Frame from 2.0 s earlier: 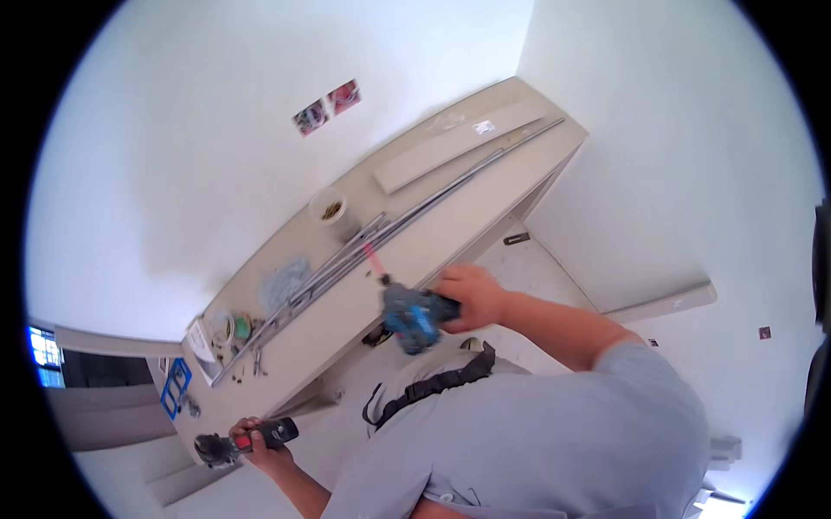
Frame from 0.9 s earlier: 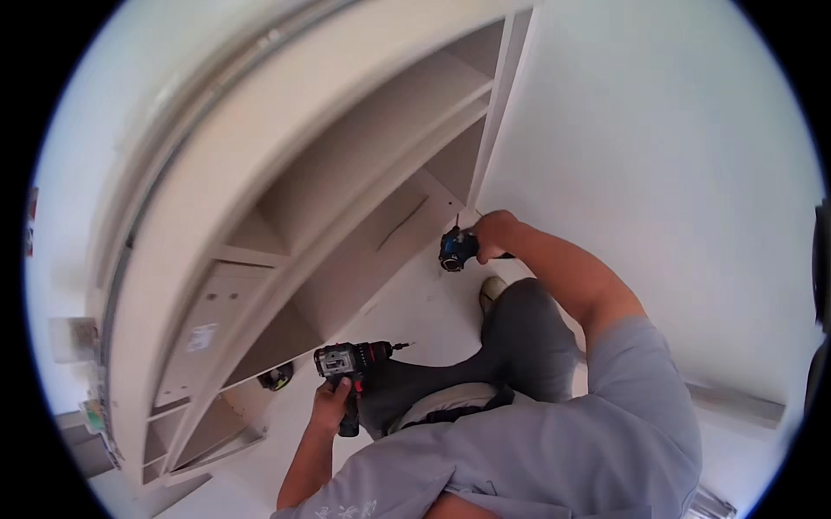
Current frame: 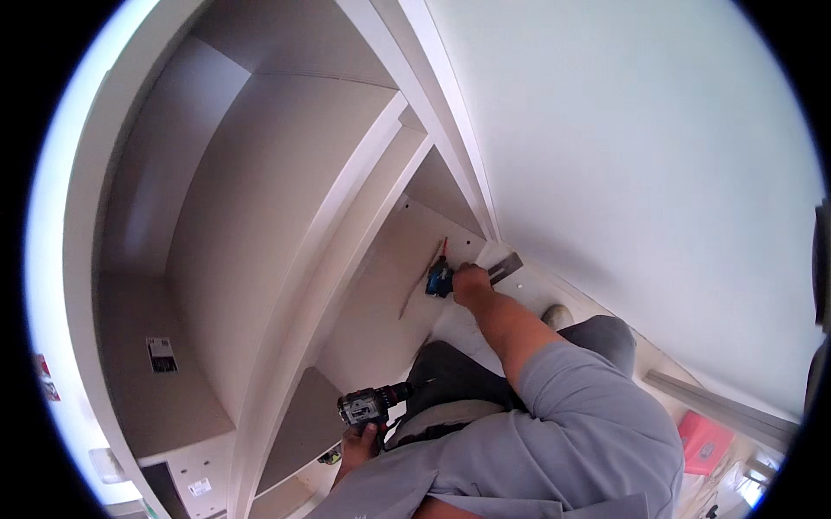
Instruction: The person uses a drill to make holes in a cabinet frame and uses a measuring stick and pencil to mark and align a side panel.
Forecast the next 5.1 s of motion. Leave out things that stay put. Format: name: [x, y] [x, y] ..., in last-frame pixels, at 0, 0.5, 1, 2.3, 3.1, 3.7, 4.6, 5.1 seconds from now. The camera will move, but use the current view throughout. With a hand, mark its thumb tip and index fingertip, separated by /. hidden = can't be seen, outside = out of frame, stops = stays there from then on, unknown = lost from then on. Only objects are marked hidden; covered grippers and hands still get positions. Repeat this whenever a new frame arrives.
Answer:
blue impact driver with red bit: [441, 278] [416, 289] [425, 294] stops
gray and red cordless drill: [369, 409] [373, 403] [390, 374] [194, 390] [186, 328] [183, 309] [203, 326] [363, 397]
left hand: [373, 423]/[379, 425] [380, 417]/[382, 414] [406, 382]/[405, 364] [202, 345]/[241, 292] [197, 272]/[239, 224] [190, 250]/[242, 222] [207, 265]/[259, 231] [381, 407]/[365, 392]
right hand: [461, 290]/[463, 280] [425, 294]/[432, 278] [508, 282]/[507, 263] [458, 35]/[420, 18] [441, 31]/[418, 21] [416, 27]/[395, 13] [451, 6]/outside [576, 365]/[568, 366]

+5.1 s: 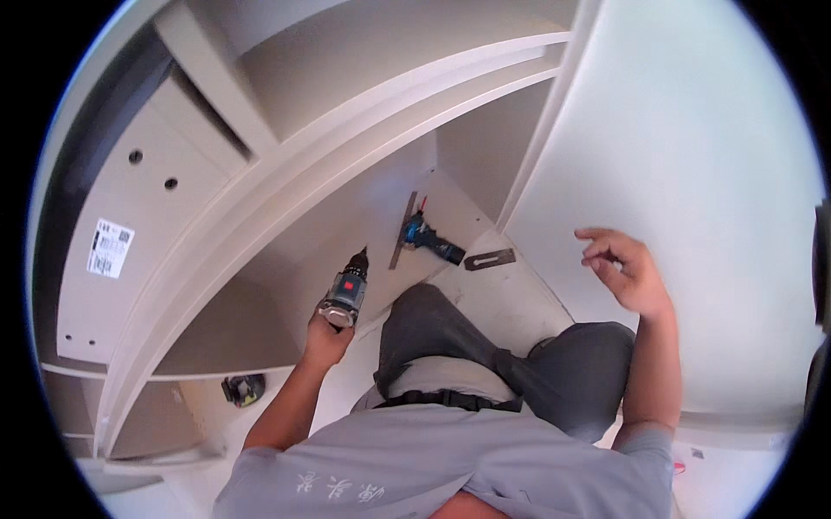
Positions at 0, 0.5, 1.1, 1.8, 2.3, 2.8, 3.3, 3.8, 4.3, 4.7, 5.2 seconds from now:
blue impact driver with red bit: [425, 237] [425, 237] [421, 235] [357, 283] [418, 260] [412, 283] [423, 304] [507, 101] [487, 11] outside outside
small screw: hidden hidden hidden hidden hidden [506, 265] [518, 262] [611, 21] outside stops
left hand: [351, 323]/[339, 301] [343, 325]/[332, 302] [436, 235]/[430, 245] [344, 330]/[335, 307] [397, 290]/[405, 271] [402, 299]/[402, 267] [417, 312]/[408, 267] [498, 101]/[501, 81] outside/[503, 5] outside outside
right hand: [597, 262]/[593, 258] [572, 276]/[566, 266] [566, 316]/[564, 303] [436, 257]/[434, 248] [499, 254]/[489, 250] [517, 271]/[502, 264] [524, 265]/[508, 259] [564, 225]/[550, 208] [561, 241]/[549, 225] [562, 241]/[549, 226] [573, 234]/[558, 220]

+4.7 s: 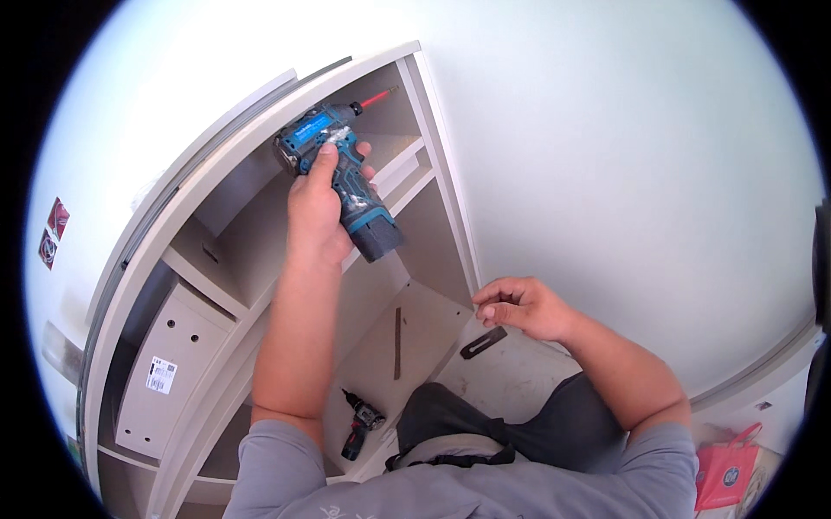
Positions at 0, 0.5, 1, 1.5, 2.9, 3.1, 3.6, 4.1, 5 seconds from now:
blue impact driver with red bit: [334, 163] [330, 163] [336, 163] [340, 162] [344, 159] [344, 158] [343, 163] [338, 166] [370, 390]
left hand: [330, 144]/[353, 144] [329, 145]/[350, 146] [335, 142]/[357, 147] [342, 142]/[362, 143] [350, 138]/[367, 140] [337, 142]/[363, 143] [341, 153]/[356, 160] [333, 153]/[347, 154] [387, 409]/[377, 383]
right hand: [487, 310]/[477, 302] [491, 301]/[480, 294] [494, 295]/[483, 288] [498, 292]/[487, 287] [501, 288]/[491, 286] [502, 283]/[492, 281] [482, 287]/[471, 287] [498, 294]/[486, 294] [483, 326]/[474, 320]

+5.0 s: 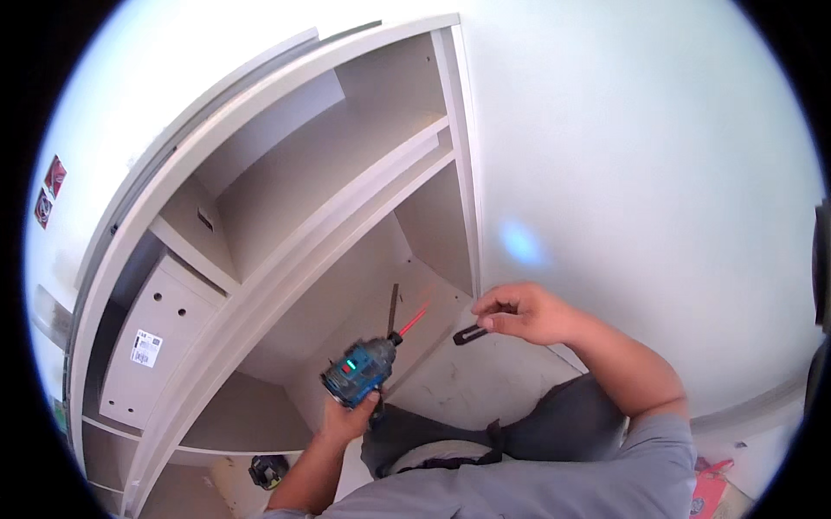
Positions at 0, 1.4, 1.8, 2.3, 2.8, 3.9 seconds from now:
blue impact driver with red bit: [361, 372] [483, 371] [425, 344] [417, 329] stops
left hand: [377, 394]/[369, 366] [379, 417]/[367, 401] [408, 424]/[394, 403] [404, 429]/[393, 407] [413, 424]/[400, 406] [409, 423]/[397, 406]
right hand: [486, 324]/[476, 315] [491, 392]/[487, 367] [440, 354]/[436, 335] [427, 340]/[429, 327] [435, 236]/[429, 217] [459, 139]/[461, 109]

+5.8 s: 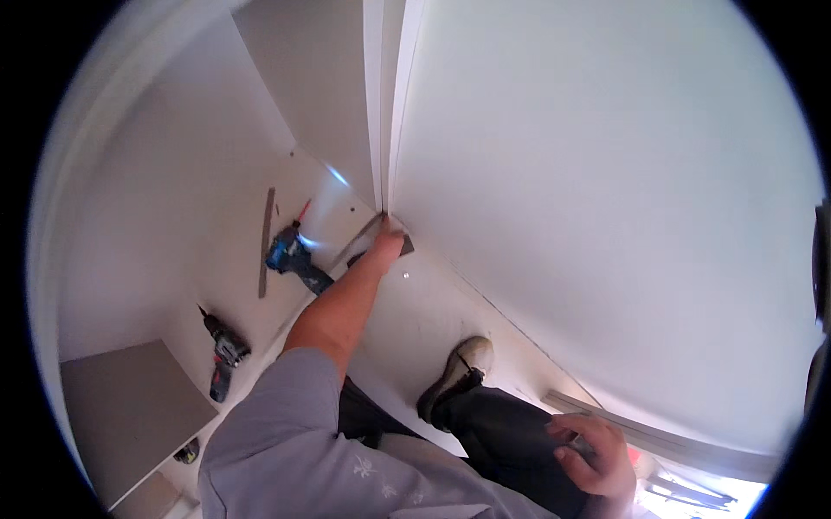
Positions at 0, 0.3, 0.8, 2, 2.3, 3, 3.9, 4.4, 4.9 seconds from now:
gray and red cordless drill: [226, 352] [226, 352] [226, 352] [226, 352] [226, 352] [226, 352] [228, 347] [259, 314] [328, 259]
left hand: [395, 240]/[380, 211] [402, 226]/[407, 212] [411, 223]/[412, 211] [367, 347]/[373, 329] [385, 340]/[395, 321] [316, 426]/[306, 403] [244, 362]/[219, 339] [279, 313]/[282, 298] [340, 250]/[351, 249]
right hand: [564, 451]/[559, 423] [569, 432]/[577, 389] unknown

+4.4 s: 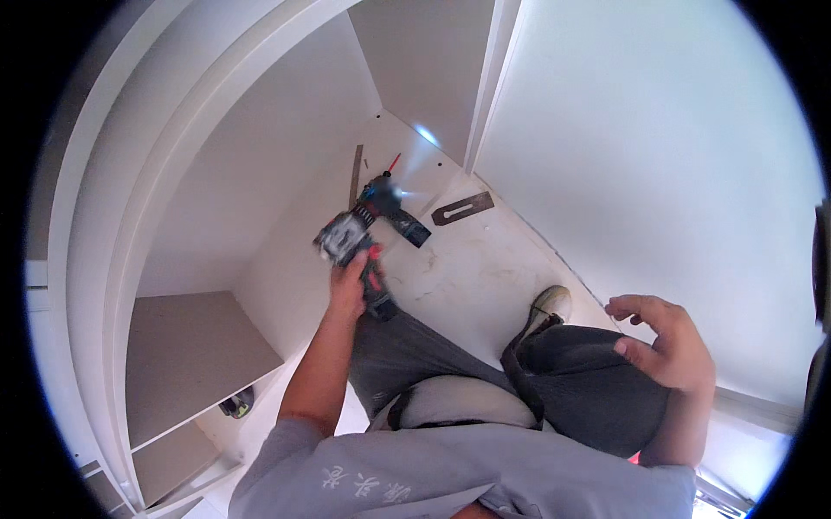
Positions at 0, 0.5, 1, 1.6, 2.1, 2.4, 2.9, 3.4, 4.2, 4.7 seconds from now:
gray and red cordless drill: [353, 247] [420, 201] [420, 197] [422, 192] [423, 196] [417, 197] [269, 302] [289, 296] [350, 258] [350, 258]
left hand: [365, 256]/[367, 244] [425, 202]/[434, 202] [425, 203]/[435, 202] [428, 202]/[435, 203] [433, 199]/[440, 200] [427, 199]/[434, 201] [313, 306]/[298, 282] [294, 299]/[285, 278] [364, 156]/[357, 152] [399, 159]/[398, 159]
right hand: [619, 347]/[620, 308] [630, 350]/[630, 312] [631, 346]/[631, 305] [629, 351]/[630, 309] [617, 365]/[620, 318] [616, 347]/[617, 304] [597, 341]/[593, 298] [602, 353]/[603, 311] [614, 369]/[616, 326] [610, 366]/[613, 324]

